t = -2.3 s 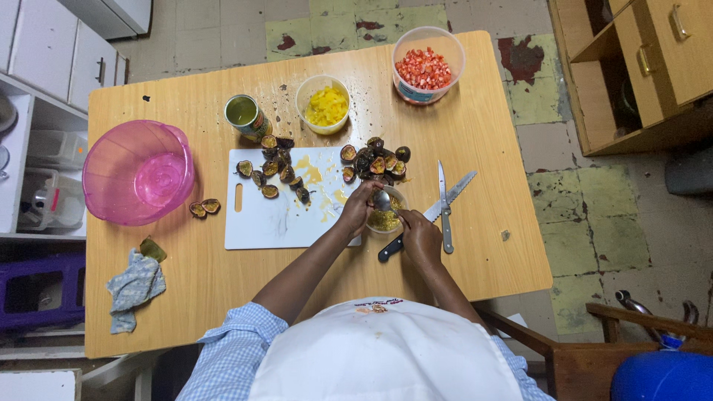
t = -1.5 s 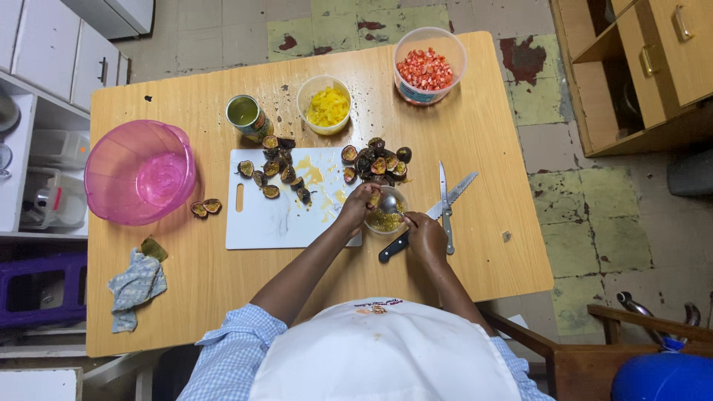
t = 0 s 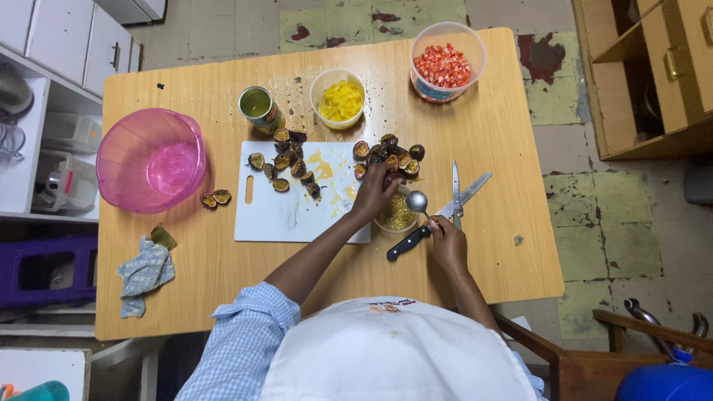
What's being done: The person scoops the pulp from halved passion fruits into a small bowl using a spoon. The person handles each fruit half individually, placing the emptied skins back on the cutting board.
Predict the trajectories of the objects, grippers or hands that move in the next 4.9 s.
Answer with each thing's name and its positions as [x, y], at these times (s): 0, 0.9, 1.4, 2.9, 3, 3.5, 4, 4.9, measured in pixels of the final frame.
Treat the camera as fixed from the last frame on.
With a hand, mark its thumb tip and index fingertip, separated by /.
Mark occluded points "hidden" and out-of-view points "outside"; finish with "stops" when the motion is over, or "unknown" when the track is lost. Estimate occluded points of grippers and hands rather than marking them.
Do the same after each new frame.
metal spoon: [422, 209] [406, 208] [387, 202] [409, 205] [416, 215] [403, 209] [393, 216] [397, 216]
passion fruit half: [314, 190] [329, 188] [370, 193] [373, 191] [371, 192] [372, 198] [360, 200] [357, 159]
left hand: [400, 180]/[395, 169] [329, 186]/[333, 178] [370, 180]/[373, 177] [374, 178]/[377, 179] [365, 174]/[376, 177] [380, 196]/[376, 192] [369, 204]/[364, 198] [365, 161]/[360, 155]
right hand: [432, 221]/[424, 222] [416, 221]/[412, 219] [401, 222]/[396, 213] [412, 222]/[403, 221] [419, 223]/[411, 220] [414, 220]/[409, 216] [403, 227]/[399, 222] [409, 226]/[406, 222]

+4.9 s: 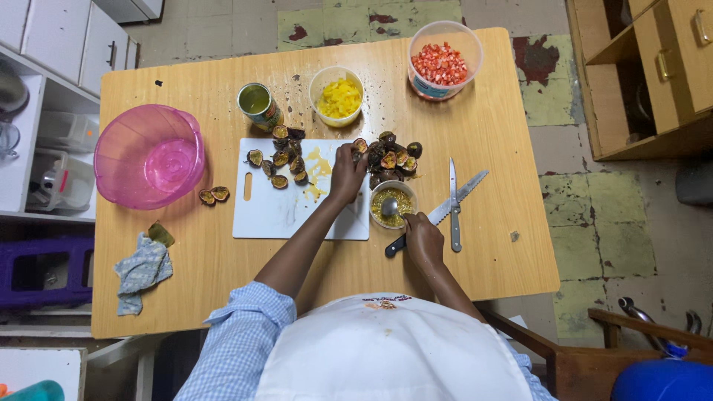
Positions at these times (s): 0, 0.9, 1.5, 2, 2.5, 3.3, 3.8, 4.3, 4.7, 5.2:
metal spoon: [396, 212] [404, 207] [397, 192] [389, 203] [403, 203] [413, 198] [423, 201] [419, 210] [415, 197] [426, 166]
passion fruit half: [356, 155] [340, 169] stops
passion fruit half: [301, 178] [314, 172] [378, 183] [376, 187] [370, 188] [353, 179] stops
left hand: [364, 157]/[359, 152] [317, 176]/[318, 171] [372, 176]/[381, 168] [374, 176]/[386, 175] [367, 172]/[375, 177] [323, 184]/[320, 176] [402, 197]/[404, 194] [405, 200]/[403, 195] [385, 199]/[391, 185] [293, 196]/[276, 179]
right hand: [408, 222]/[404, 218] [416, 218]/[411, 213] [403, 218]/[401, 199] [396, 219]/[386, 209] [408, 220]/[399, 211] [427, 224]/[420, 203] [432, 228]/[429, 205] [431, 229]/[425, 214] [428, 212]/[423, 199] [434, 198]/[431, 174]

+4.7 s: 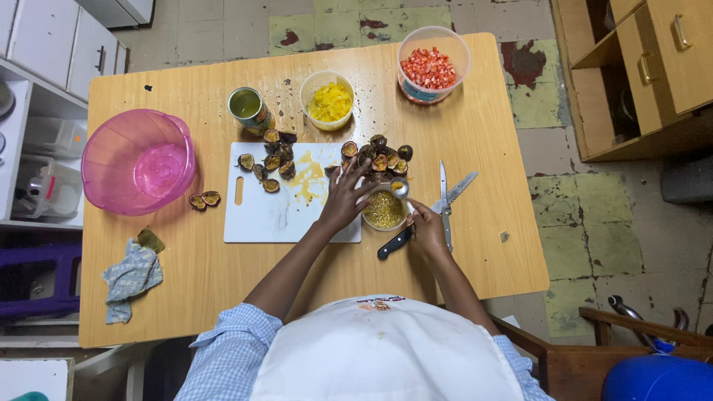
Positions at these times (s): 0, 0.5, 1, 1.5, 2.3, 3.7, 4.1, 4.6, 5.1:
metal spoon: [404, 197] [415, 167] [397, 201] [375, 195] [382, 207] [399, 210] [391, 210] [386, 214] [377, 198]
passion fruit half: [271, 185] [271, 186] [288, 185] [360, 190] [370, 192] [353, 181] stops
passion fruit half: hidden hidden hidden hidden hidden [286, 154] [306, 174] [315, 196] [364, 195]
left hand: [375, 200]/[381, 185] [284, 198]/[267, 181] [304, 187]/[287, 177] [357, 179]/[362, 179] [365, 179]/[373, 182] [299, 167]/[301, 158] [306, 181]/[309, 172] [318, 205]/[315, 186] [369, 205]/[367, 185]
right hand: [418, 213]/[413, 199] [423, 198]/[420, 174] [409, 222]/[403, 207] [392, 228]/[384, 202] [391, 222]/[384, 207] [411, 226]/[403, 212] [404, 227]/[395, 212] [397, 229]/[391, 215] [389, 232]/[384, 205]

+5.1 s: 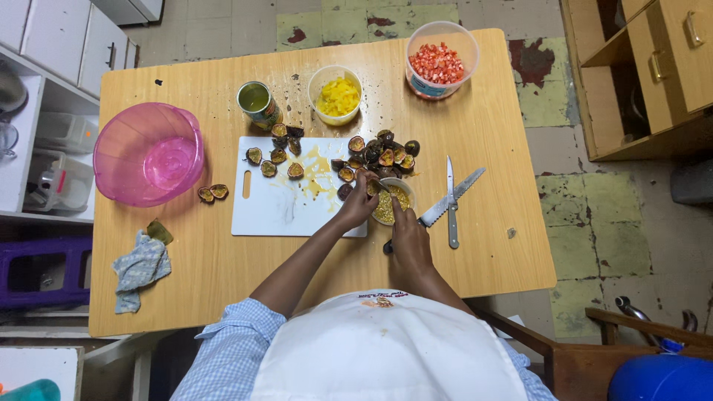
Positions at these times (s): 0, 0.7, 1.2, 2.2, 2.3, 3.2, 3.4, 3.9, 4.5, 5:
metal spoon: [385, 190] [394, 198] [394, 201] [392, 200] [392, 201] [390, 200] [405, 203] [406, 194] [387, 189] [388, 200]
passion fruit half: [295, 170] [295, 170] [295, 170] [295, 170] [295, 170] [299, 165] [299, 172] [326, 179] [371, 181] [375, 187]
left hand: [377, 197]/[375, 177] [385, 193]/[390, 170] [374, 173]/[381, 170] [380, 180]/[390, 172] [378, 178]/[389, 172] [312, 173]/[308, 159] [296, 183]/[295, 166] [339, 186]/[324, 170] [366, 174]/[377, 170] [373, 177]/[384, 174]
right hand: [397, 224]/[392, 197] [402, 214]/[392, 200] [403, 215]/[394, 202] [400, 219]/[392, 204] [401, 218]/[392, 205] [405, 214]/[397, 210] [414, 216]/[412, 216] [422, 214]/[415, 202] [397, 220]/[393, 197] [397, 217]/[388, 206]

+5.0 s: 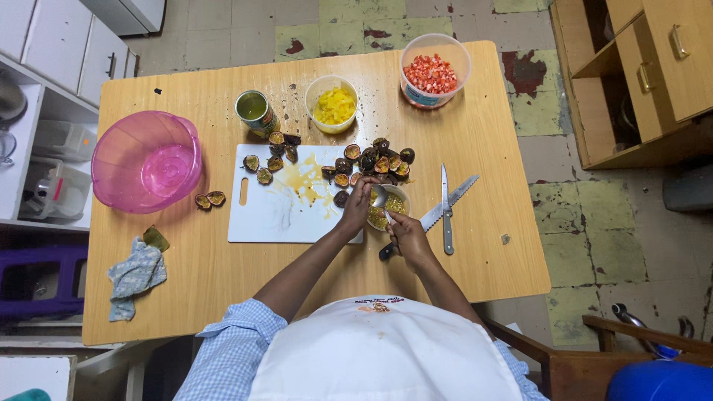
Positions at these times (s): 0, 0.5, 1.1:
metal spoon: [383, 206] [403, 211] [387, 211]
left hand: [369, 184]/[379, 180] [350, 177]/[371, 179] [379, 190]/[387, 188]
right hand: [392, 222]/[383, 212] [410, 224]/[404, 212] [396, 227]/[388, 216]

